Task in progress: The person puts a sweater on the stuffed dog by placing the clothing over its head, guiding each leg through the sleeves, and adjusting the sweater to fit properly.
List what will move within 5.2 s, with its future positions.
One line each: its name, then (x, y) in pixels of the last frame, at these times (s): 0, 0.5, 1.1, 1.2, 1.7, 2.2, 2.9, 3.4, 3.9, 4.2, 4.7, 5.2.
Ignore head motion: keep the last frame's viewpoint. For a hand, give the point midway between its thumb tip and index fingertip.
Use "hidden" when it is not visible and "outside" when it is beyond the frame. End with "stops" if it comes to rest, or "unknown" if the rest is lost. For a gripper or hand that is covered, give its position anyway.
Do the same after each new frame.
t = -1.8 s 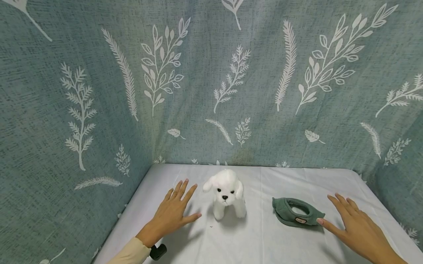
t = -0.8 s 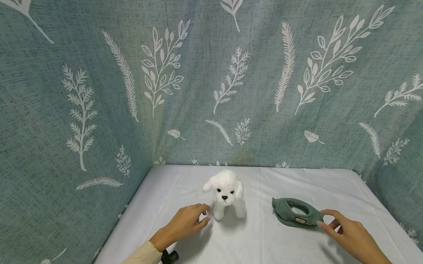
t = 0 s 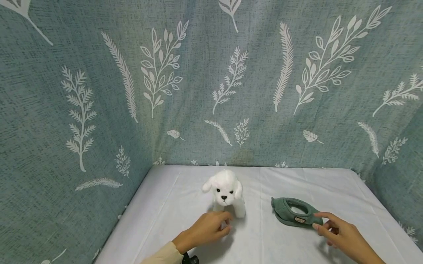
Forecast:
left hand: (226, 223) (242, 222) (261, 218) (265, 217) (278, 215) (283, 211) (288, 213) (288, 211) (286, 211) (285, 209) (284, 208) (282, 204)
right hand: (306, 219) (305, 217) (303, 215) (302, 215) (300, 214) (298, 214) (298, 217) (297, 218) (298, 215) (299, 214) (297, 212) (296, 208)

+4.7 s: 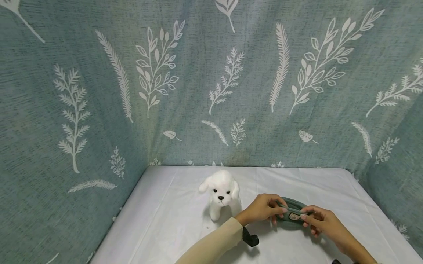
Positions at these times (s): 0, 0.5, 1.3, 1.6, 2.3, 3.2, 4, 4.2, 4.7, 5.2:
small green sweater with badge: (293, 212) (291, 208) (285, 200) (283, 196) (279, 185) (263, 175) (245, 172) (241, 172) (230, 170) (223, 174)
left hand: (281, 208) (278, 204) (274, 197) (271, 193) (269, 183) (252, 172) (235, 168) (230, 168) (219, 167) (211, 170)
right hand: (293, 212) (292, 207) (288, 199) (286, 194) (283, 184) (267, 175) (249, 171) (244, 172) (233, 170) (225, 174)

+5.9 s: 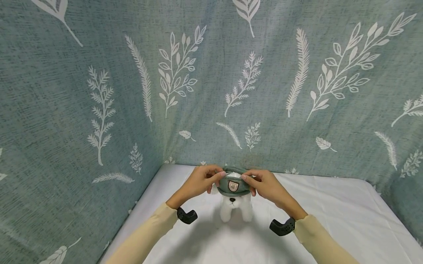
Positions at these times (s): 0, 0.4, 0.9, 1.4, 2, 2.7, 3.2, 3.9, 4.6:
small green sweater with badge: (233, 183) (233, 187) (233, 190) (235, 193) (235, 200) (235, 199) (237, 203) stops
left hand: (220, 176) (220, 180) (222, 182) (225, 183) (218, 188) (223, 186) (222, 189) stops
right hand: (235, 178) (233, 182) (232, 180) (236, 181) (239, 187) (237, 185) (240, 189) stops

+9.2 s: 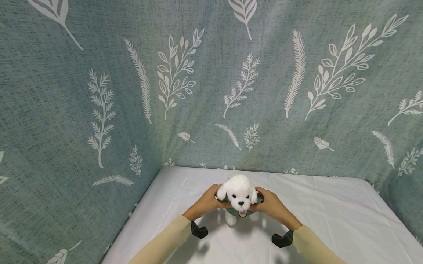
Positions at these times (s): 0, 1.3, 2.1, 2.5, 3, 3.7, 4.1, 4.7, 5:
white stuffed dog: (239, 198) (243, 205) (242, 213) (241, 214) (241, 215) stops
small green sweater with badge: (241, 210) (243, 199) (244, 199) (244, 200) (244, 199) (249, 198) (248, 198) (254, 200) (255, 202)
left hand: (229, 196) (231, 194) (232, 197) (232, 199) (224, 194) (244, 213) (245, 211) (247, 208) (245, 207)
right hand: (242, 196) (244, 197) (244, 201) (245, 203) (252, 196) (249, 206) (250, 203) (256, 207) (254, 207)

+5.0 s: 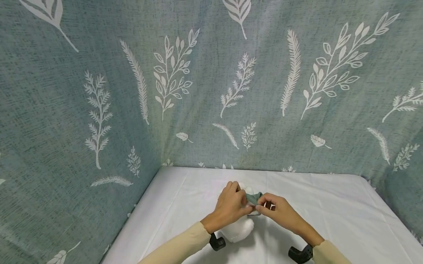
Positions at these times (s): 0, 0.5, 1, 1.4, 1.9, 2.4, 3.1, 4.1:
small green sweater with badge: (252, 200) (250, 206) (250, 207) (251, 209) (251, 209) (254, 210) (251, 209) (247, 209)
right hand: (251, 205) (254, 202) (254, 204) (253, 208) (258, 211) (257, 210) (255, 206) (253, 207)

